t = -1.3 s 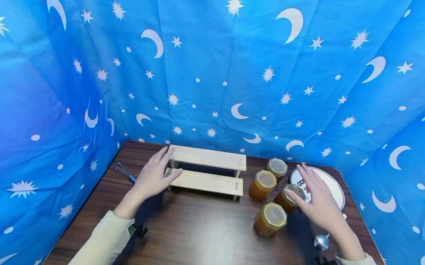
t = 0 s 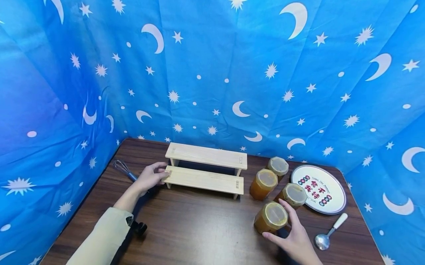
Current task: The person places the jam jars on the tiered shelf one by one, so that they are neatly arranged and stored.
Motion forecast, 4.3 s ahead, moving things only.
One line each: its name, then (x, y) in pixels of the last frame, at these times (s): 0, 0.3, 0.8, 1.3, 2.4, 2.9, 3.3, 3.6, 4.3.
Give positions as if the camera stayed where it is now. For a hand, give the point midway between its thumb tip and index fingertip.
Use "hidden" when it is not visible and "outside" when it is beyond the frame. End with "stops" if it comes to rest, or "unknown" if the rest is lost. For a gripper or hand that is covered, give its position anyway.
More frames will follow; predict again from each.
large jam jar with gold lid: (270, 219) (270, 218) (270, 220) (272, 212) (228, 170) (211, 155) (197, 148) (189, 144) (188, 143)
right hand: (274, 213) (275, 214) (275, 215) (277, 206) (232, 166) (214, 151) (200, 143) (191, 140) (189, 136)

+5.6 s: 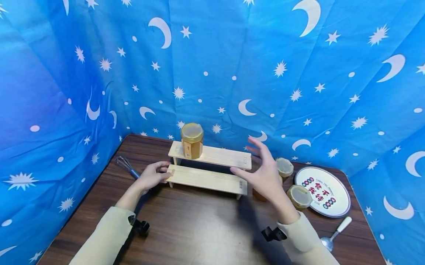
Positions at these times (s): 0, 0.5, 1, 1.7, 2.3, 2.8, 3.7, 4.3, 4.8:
large dark amber jam jar: (297, 198) (297, 198) (297, 198) (295, 200) (295, 199) (295, 200) (306, 194) (305, 182) (288, 168)
right hand: (242, 152) (279, 168) (298, 183) (301, 194) (300, 195) (301, 195) (310, 187) (309, 174) (293, 161)

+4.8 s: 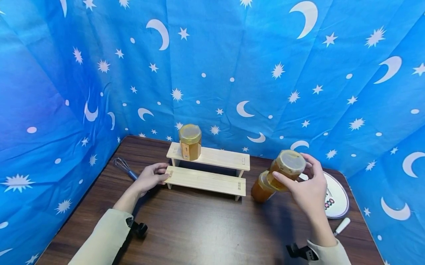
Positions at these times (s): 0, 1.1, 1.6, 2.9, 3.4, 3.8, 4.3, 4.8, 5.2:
large dark amber jam jar: (286, 169) (243, 150) (231, 148) stops
right hand: (291, 162) (247, 143) (234, 140) (235, 140) (246, 149) (263, 160) (271, 174) (274, 180) (272, 183)

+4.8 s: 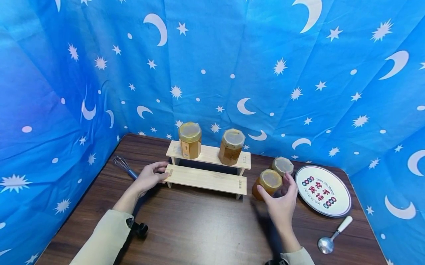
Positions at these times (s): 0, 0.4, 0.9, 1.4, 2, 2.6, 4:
orange jam jar: (267, 185) (267, 185) (267, 185) (267, 185) (266, 186) (250, 186) (196, 172)
right hand: (275, 179) (273, 181) (272, 181) (273, 180) (271, 181) (253, 182) (198, 168)

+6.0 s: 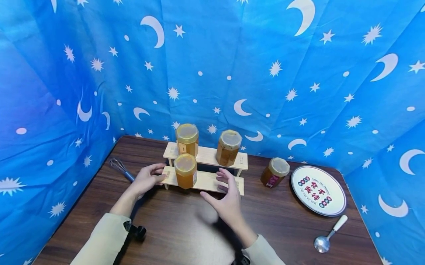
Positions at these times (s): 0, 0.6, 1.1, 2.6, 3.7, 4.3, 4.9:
small jam jar with purple label: (275, 173) (275, 173) (275, 173) (275, 172) (267, 175) (250, 176) (230, 176)
right hand: (213, 180) (250, 182) (279, 177) (281, 167) (271, 169) (254, 172) (233, 172)

